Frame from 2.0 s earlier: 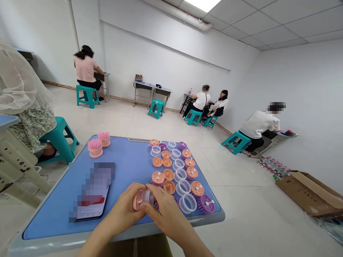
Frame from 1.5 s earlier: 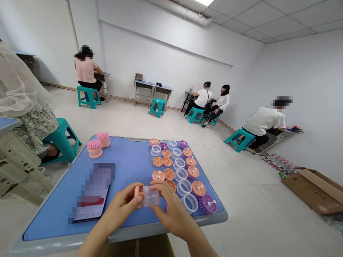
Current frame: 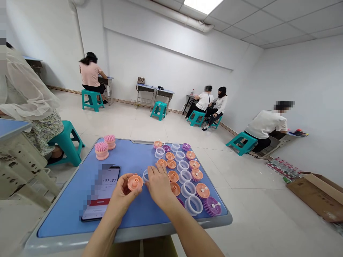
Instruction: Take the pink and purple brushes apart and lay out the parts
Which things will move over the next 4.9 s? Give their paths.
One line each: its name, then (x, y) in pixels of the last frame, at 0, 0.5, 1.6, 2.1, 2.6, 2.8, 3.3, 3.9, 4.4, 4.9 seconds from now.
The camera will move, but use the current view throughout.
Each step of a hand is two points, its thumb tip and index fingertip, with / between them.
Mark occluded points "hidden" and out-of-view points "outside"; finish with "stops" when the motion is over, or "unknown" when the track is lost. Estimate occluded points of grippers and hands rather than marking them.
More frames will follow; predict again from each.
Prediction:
pink bristle brush head: (101, 148) (101, 148) (101, 148) (101, 148) (102, 149) (96, 146) (152, 194) (155, 206) (155, 210) (155, 207)
clear plastic ring: (102, 153) (102, 153) (102, 153) (102, 153) (103, 155) (98, 152) (142, 199) (144, 205) stops
orange brush cap: (102, 156) (102, 156) (102, 156) (102, 156) (104, 158) (99, 157) (137, 204) stops
left hand: (141, 184)/(134, 176) (141, 186)/(135, 174) (135, 186)/(135, 174) (114, 164)/(111, 156) (108, 156)/(101, 149) (106, 153)/(95, 146) (145, 205)/(148, 186) (142, 204)/(145, 193) (142, 200)/(144, 198) (143, 201)/(144, 198)
right hand: (147, 181)/(148, 166) (145, 189)/(140, 192) (151, 219)/(142, 220) unknown

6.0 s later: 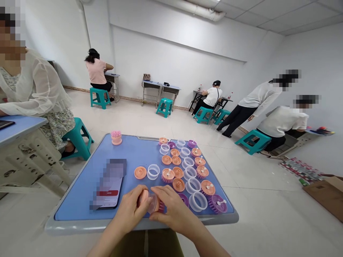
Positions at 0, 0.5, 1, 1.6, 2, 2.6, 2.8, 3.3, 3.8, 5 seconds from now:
pink bristle brush head: (160, 204) (162, 196) (168, 188) (166, 186) stops
clear plastic ring: (152, 203) (144, 196) (143, 194) (144, 194) (145, 195) (159, 209) (158, 205) (156, 197) (154, 190) (151, 185)
orange brush cap: (144, 200) (137, 192) (136, 191) (136, 191) (138, 192) (151, 208) (151, 203) (148, 202) (141, 199) (136, 191)
left hand: (150, 195)/(149, 196) (139, 185)/(141, 194) (139, 184)/(142, 191) (140, 185)/(143, 191) (142, 189)/(145, 190) (157, 224)/(160, 198) (154, 213)/(156, 195) (150, 194)/(151, 192) (142, 192)/(146, 189) (138, 189)/(137, 186)
right hand: (150, 220)/(149, 190) (158, 203)/(158, 185) (164, 194)/(165, 183) (167, 190)/(168, 190) (169, 191)/(170, 190) (157, 214)/(152, 205) (159, 212)/(152, 194) (154, 197)/(145, 188) (157, 193)/(151, 181) (150, 189)/(153, 191)

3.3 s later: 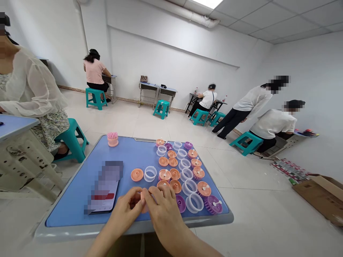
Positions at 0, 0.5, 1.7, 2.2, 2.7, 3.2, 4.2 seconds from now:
clear plastic ring: (153, 200) (151, 192) (148, 188) stops
orange brush cap: (145, 205) (139, 202) (134, 193) (137, 192) (137, 214) (134, 205) (134, 190)
left hand: (147, 197)/(148, 195) (139, 195)/(143, 192) (135, 192)/(134, 189) (138, 195)/(134, 191) (136, 222)/(134, 221) (134, 212)/(133, 215) (135, 197)/(139, 197)
right hand: (151, 199)/(143, 190) (154, 195)/(148, 183) (147, 191)/(150, 193) (148, 193)/(144, 190) (148, 215)/(141, 219) (155, 216)/(150, 211) (155, 218)/(148, 215)

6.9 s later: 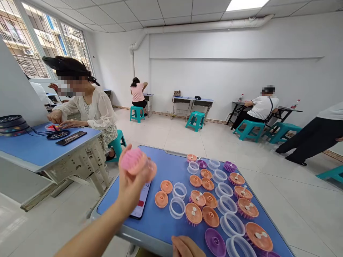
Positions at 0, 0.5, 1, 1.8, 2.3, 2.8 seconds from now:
pink scrub brush: (138, 165) (170, 231) (178, 241) (183, 165) (179, 165) (176, 170)
left hand: (147, 167)/(131, 147) (167, 235)/(170, 216) (176, 241)/(183, 226) (180, 169)/(183, 159) (179, 169)/(179, 162) (174, 160)/(171, 170)

